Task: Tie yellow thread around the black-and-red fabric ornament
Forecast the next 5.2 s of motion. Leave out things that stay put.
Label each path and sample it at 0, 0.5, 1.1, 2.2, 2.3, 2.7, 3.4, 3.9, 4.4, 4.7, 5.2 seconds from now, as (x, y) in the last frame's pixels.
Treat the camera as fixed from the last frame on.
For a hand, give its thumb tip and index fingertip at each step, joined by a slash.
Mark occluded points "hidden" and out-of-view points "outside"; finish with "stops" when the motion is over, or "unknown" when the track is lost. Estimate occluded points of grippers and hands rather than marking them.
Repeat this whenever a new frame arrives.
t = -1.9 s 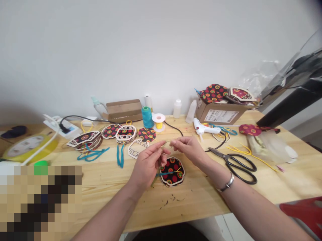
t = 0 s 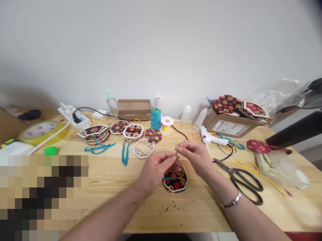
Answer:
left hand: (178, 157)/(181, 160) (175, 154)/(178, 156) (172, 151)/(174, 150) (173, 152)/(173, 153) (172, 151)/(172, 153) (172, 153)/(172, 154) (175, 157)/(175, 156) (173, 155)/(174, 154) (174, 158)/(178, 156) (174, 161)/(180, 158) (171, 166)/(181, 159)
right hand: (176, 149)/(179, 152) (175, 150)/(174, 153) (176, 149)/(175, 149) (175, 150)/(174, 152) (175, 150)/(173, 152) (176, 150)/(175, 153) (178, 146)/(178, 148) (182, 143)/(181, 146) (184, 142)/(182, 144) (183, 142)/(182, 145) (179, 144)/(182, 148)

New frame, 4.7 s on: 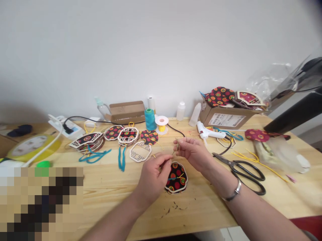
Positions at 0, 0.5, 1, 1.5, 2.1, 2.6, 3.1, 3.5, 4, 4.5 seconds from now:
thin yellow thread: (175, 153) (175, 154) (175, 155) (173, 158) (168, 156) (169, 154) (170, 153) (168, 153) stops
left hand: (171, 161)/(177, 158) (169, 167)/(178, 159) (168, 167)/(177, 160) (162, 152)/(164, 154) (170, 156)/(173, 157) (170, 158)/(171, 156) (170, 155)/(171, 158) (168, 154)/(168, 157) (168, 153)/(168, 156) (166, 152)/(166, 156)
right hand: (178, 141)/(177, 144) (174, 143)/(178, 147) (175, 143)/(179, 148) (174, 145)/(178, 149) (167, 154)/(170, 157) (168, 151)/(173, 154) (168, 151)/(173, 155) (168, 152)/(172, 155) (168, 154)/(171, 156) (169, 153)/(169, 155)

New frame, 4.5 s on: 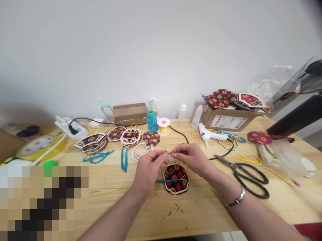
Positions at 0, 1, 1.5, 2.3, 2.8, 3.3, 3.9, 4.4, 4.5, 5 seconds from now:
thin yellow thread: (169, 153) (169, 153) (172, 158) (172, 157) (172, 153) (175, 157) (173, 154) (173, 158) stops
left hand: (168, 153)/(168, 157) (167, 152)/(167, 156) (172, 157)/(174, 159) (172, 156)/(174, 160) (170, 155)/(171, 157) (178, 166)/(180, 167) (174, 158)/(175, 153) (173, 159)/(175, 161) (174, 159)/(176, 162) (172, 157)/(173, 160)
right hand: (171, 154)/(171, 156) (173, 150)/(172, 154) (169, 154)/(174, 157) (170, 154)/(174, 157) (177, 147)/(178, 152) (176, 146)/(179, 151) (172, 153)/(176, 158) (171, 156)/(176, 159) (172, 157)/(176, 159) (172, 152)/(176, 160)

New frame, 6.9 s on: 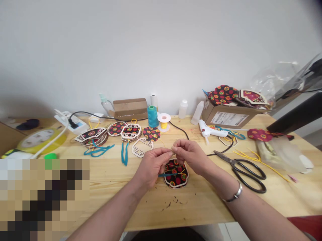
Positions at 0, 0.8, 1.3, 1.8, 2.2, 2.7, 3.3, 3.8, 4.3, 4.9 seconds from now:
left hand: (174, 151)/(175, 154) (174, 151)/(175, 154) (173, 151)/(175, 154) (172, 151)/(173, 155) (172, 151)/(173, 154) (173, 151)/(174, 155) (172, 156)/(174, 158) (169, 152)/(170, 145) (172, 151)/(173, 155) (173, 152)/(173, 156)
right hand: (171, 148)/(176, 152) (172, 146)/(177, 154) (172, 150)/(175, 152) (173, 146)/(176, 153) (172, 150)/(174, 151) (173, 150)/(174, 153) (178, 142)/(178, 146) (174, 145)/(178, 151) (172, 147)/(174, 152) (171, 148)/(174, 152)

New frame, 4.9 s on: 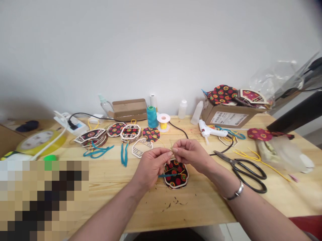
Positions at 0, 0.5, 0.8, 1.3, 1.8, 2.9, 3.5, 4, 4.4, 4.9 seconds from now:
left hand: (173, 152)/(173, 156) (172, 152)/(173, 157) (172, 152)/(173, 156) (169, 149)/(169, 150) (167, 148)/(167, 151) (172, 151)/(173, 152) (174, 151)/(175, 152) (175, 152)/(176, 154) (174, 151)/(175, 153) (172, 152)/(173, 154)
right hand: (171, 148)/(174, 152) (171, 148)/(173, 153) (171, 148)/(173, 152) (171, 148)/(170, 150) (172, 153)/(174, 160) (168, 149)/(171, 149) (172, 145)/(175, 150) stops

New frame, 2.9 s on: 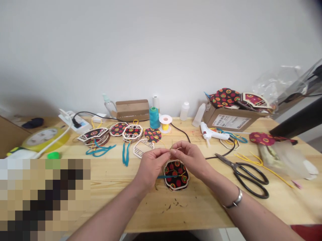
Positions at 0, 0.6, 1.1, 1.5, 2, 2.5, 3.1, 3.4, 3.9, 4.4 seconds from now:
left hand: (173, 152)/(175, 153) (175, 152)/(176, 154) (176, 154)/(178, 155) (175, 152)/(177, 154) (174, 153)/(174, 155) (176, 160)/(178, 163) (175, 155)/(177, 151) (175, 155)/(176, 156) (174, 155)/(176, 158) (168, 149)/(169, 151)
right hand: (170, 150)/(172, 150) (173, 146)/(176, 151) (174, 148)/(176, 152) (174, 146)/(176, 154) (175, 150)/(176, 154) (180, 142)/(181, 146) (174, 150)/(176, 155) (173, 151)/(175, 154) (172, 152)/(175, 155) (175, 149)/(177, 155)

